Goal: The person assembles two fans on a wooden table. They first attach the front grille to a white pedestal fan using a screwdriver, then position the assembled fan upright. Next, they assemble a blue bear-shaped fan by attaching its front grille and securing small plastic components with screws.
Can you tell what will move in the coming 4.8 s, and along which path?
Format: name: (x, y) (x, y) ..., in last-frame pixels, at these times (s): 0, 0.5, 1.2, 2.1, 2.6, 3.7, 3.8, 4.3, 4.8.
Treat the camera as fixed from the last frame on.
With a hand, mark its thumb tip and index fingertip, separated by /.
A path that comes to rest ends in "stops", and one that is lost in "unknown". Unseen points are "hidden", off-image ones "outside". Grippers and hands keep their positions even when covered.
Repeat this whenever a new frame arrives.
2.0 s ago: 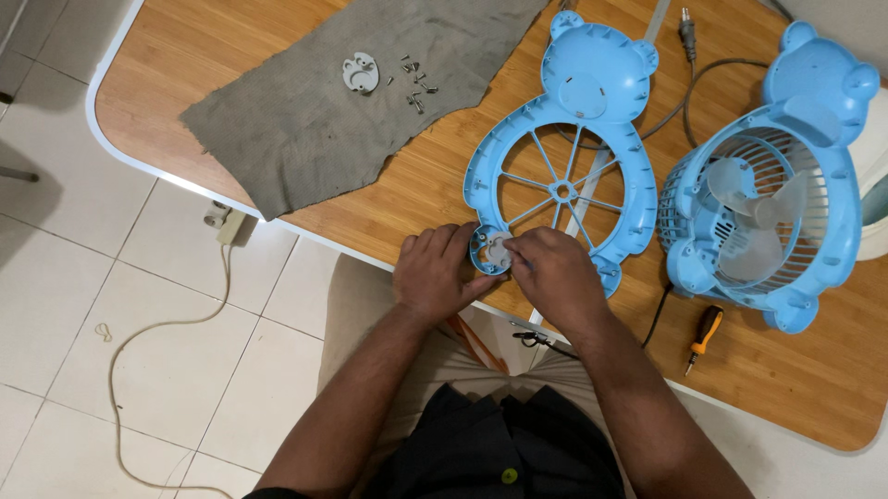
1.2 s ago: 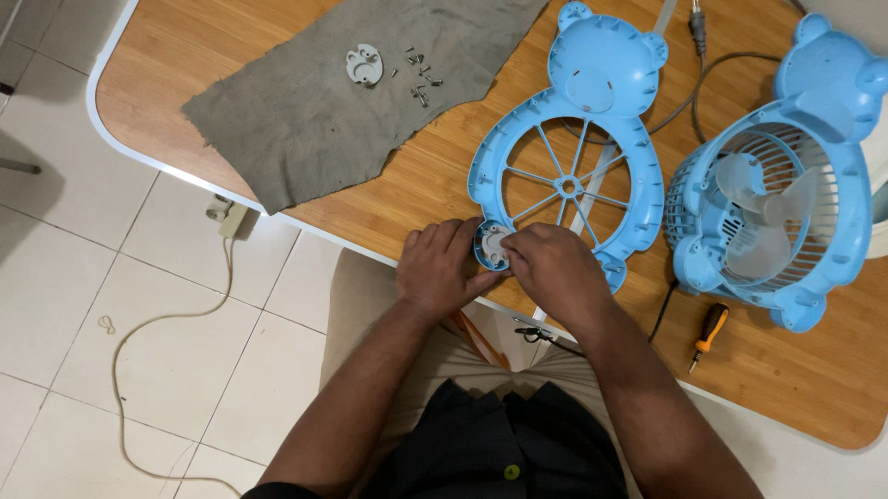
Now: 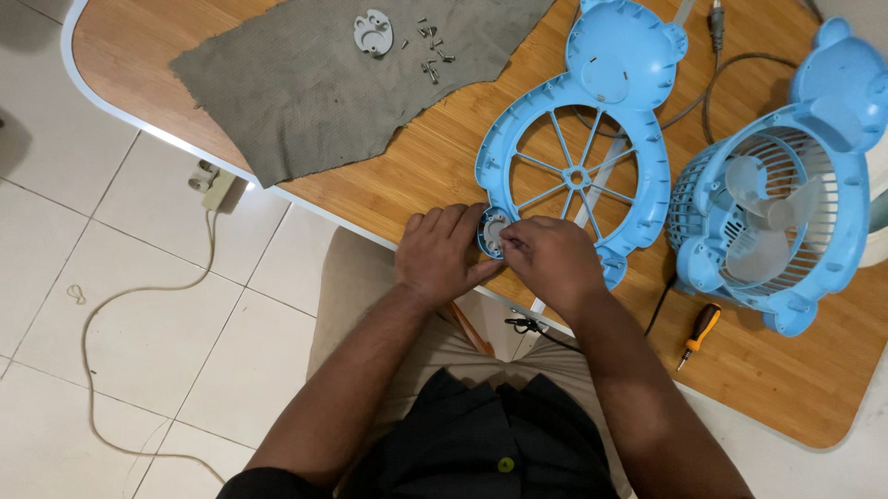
blue bear-shaped front grille: (577, 177) (577, 175) (583, 174) (584, 175) (593, 180) (576, 167) (574, 166) (597, 177) (597, 177)
round grey plastic paw insert: (497, 234) (495, 235) (499, 236) (515, 234) (558, 252) (627, 269) (630, 269) (617, 277) (606, 278)
left hand: (501, 264)/(482, 203) (503, 263)/(483, 204) (506, 262)/(486, 205) (507, 263)/(489, 206) (549, 293)/(537, 221) (479, 244)/(463, 186) (479, 242)/(463, 182) (545, 279)/(541, 229) (597, 313)/(596, 265)
right hand: (505, 246)/(506, 237) (503, 249)/(503, 235) (513, 245)/(507, 228) (523, 243)/(524, 236) (571, 264)/(561, 260) (652, 270)/(628, 280) (653, 273)/(633, 282) (629, 286)/(633, 266) (622, 284)/(626, 275)

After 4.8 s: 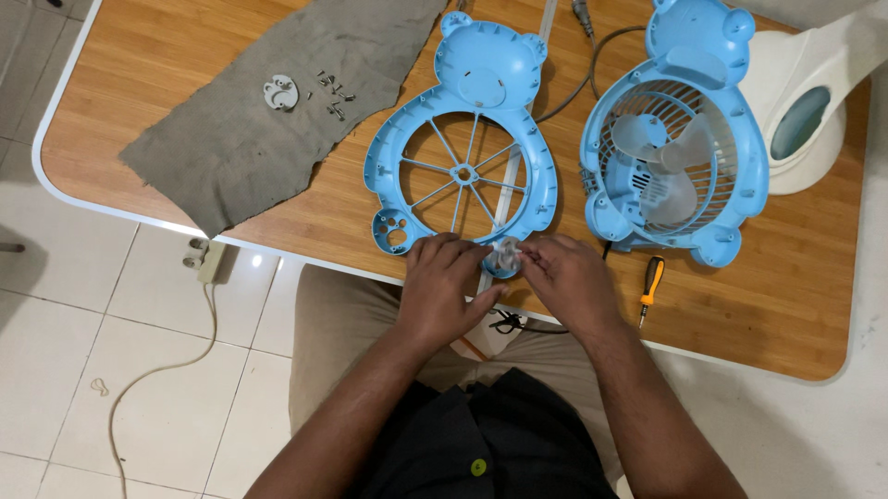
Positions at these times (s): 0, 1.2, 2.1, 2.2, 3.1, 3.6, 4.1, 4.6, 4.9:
left hand: (500, 289)/(487, 246) (475, 277)/(470, 240) (480, 257)/(477, 255) (477, 255)/(477, 254) (481, 257)/(482, 249) (479, 256)/(478, 254) (483, 258)/(482, 254) (449, 254)/(443, 225) (444, 271)/(440, 238)
right hand: (519, 259)/(523, 250) (499, 255)/(491, 242) (520, 269)/(521, 249) (520, 269)/(520, 251) (521, 274)/(519, 248) (518, 270)/(519, 250) (517, 269)/(517, 248) (502, 267)/(495, 254) (493, 261)/(491, 252)

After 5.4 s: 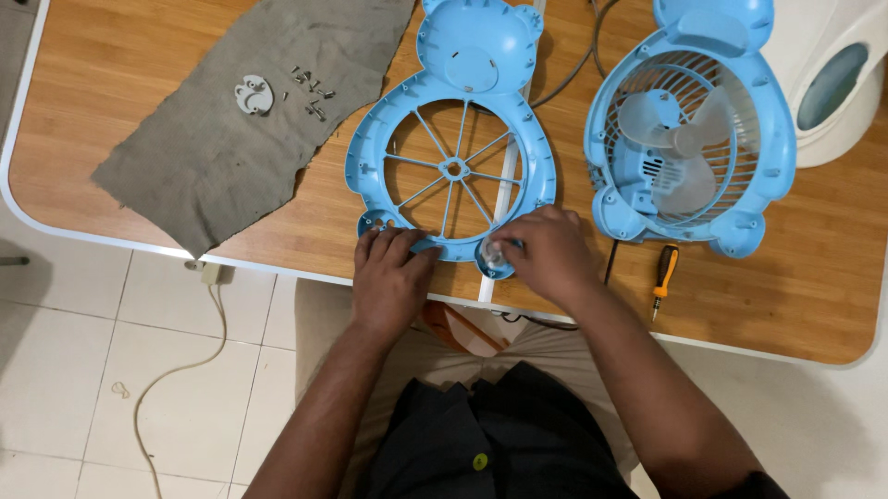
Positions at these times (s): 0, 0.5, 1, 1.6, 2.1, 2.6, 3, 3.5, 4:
blue bear-shaped front grille: (454, 168) (451, 172) (469, 173) (456, 174) (451, 200) (470, 209) (477, 209) (481, 214) (485, 211)
round grey plastic paw insert: (495, 254) (505, 248) (474, 258) (435, 240) (420, 269) (423, 276) (422, 281) (415, 285) (406, 277)
left hand: (428, 261)/(435, 249) (412, 272)/(352, 216) (434, 279)/(390, 229) (424, 273)/(383, 229) (423, 303)/(390, 237) (434, 316)/(402, 245) (437, 316)/(402, 247) (431, 318)/(404, 245) (414, 282)/(407, 241)
right hand: (500, 246)/(494, 240) (517, 252)/(506, 237) (483, 249)/(465, 242) (444, 236)/(439, 242) (430, 268)/(416, 248) (435, 287)/(435, 266) (434, 299)/(429, 277) (425, 302)/(424, 281) (420, 294)/(415, 279)

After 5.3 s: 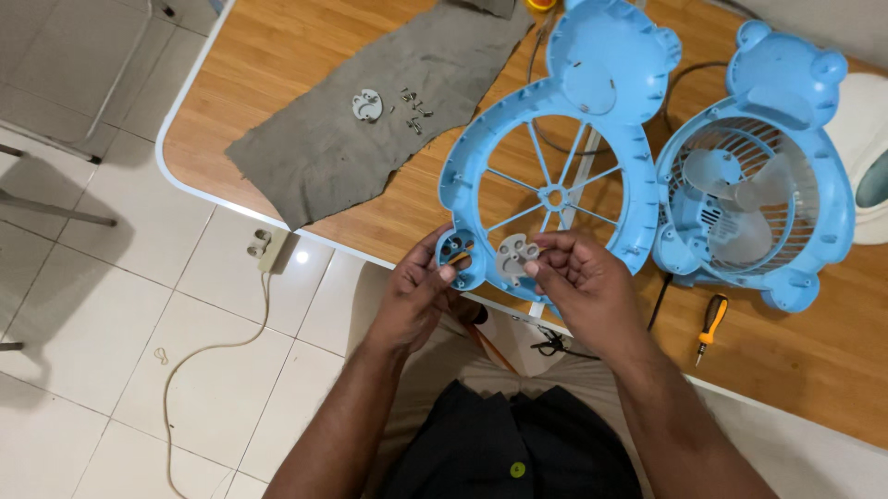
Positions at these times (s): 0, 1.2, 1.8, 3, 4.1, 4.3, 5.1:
blue bear-shaped front grille: (555, 197) (622, 236) (633, 263) (653, 257) (663, 266) (663, 267) (577, 229)
round grey plastic paw insert: (518, 258) (559, 335) (554, 342) (549, 324) (549, 331) (548, 329) (485, 276)
left hand: (450, 270)/(453, 228) (510, 355)/(501, 284) (521, 339)/(520, 283) (536, 351)/(532, 285) (530, 338)/(533, 282) (532, 344)/(533, 284) (468, 290)/(461, 249)
right hand: (530, 268)/(530, 240) (568, 355)/(576, 357) (573, 365)/(561, 325) (570, 334)/(564, 308) (556, 348)/(559, 305) (555, 355)/(557, 301) (491, 283)/(497, 271)

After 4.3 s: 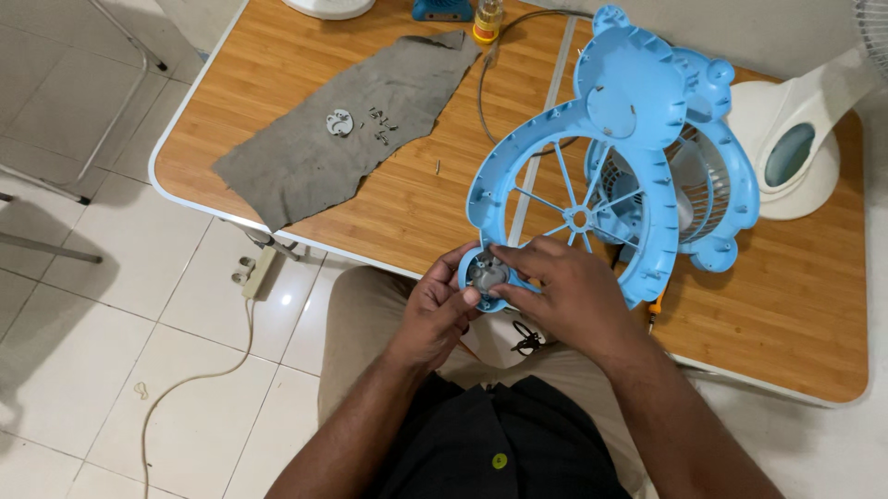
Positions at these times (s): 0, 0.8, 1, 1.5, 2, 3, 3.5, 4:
blue bear-shaped front grille: (579, 218) (516, 205) (486, 200) (458, 208) (461, 210) (469, 209) stops
round grey plastic paw insert: (487, 273) (437, 244) (415, 243) (418, 249) (399, 248) (409, 250) (413, 256) (423, 259)
left hand: (476, 291)/(478, 247) (425, 263)/(419, 230) (404, 257)/(398, 229) (422, 290)/(385, 235) (417, 282)/(393, 240) (433, 279)/(403, 237) (432, 281)/(404, 239) (433, 288)/(407, 240)
right hand: (494, 294)/(494, 250) (442, 248)/(448, 241) (421, 245)/(426, 238) (421, 248)/(423, 241) (403, 261)/(410, 254) (423, 256)/(415, 243) (429, 267)/(426, 259) (430, 276)/(434, 269)

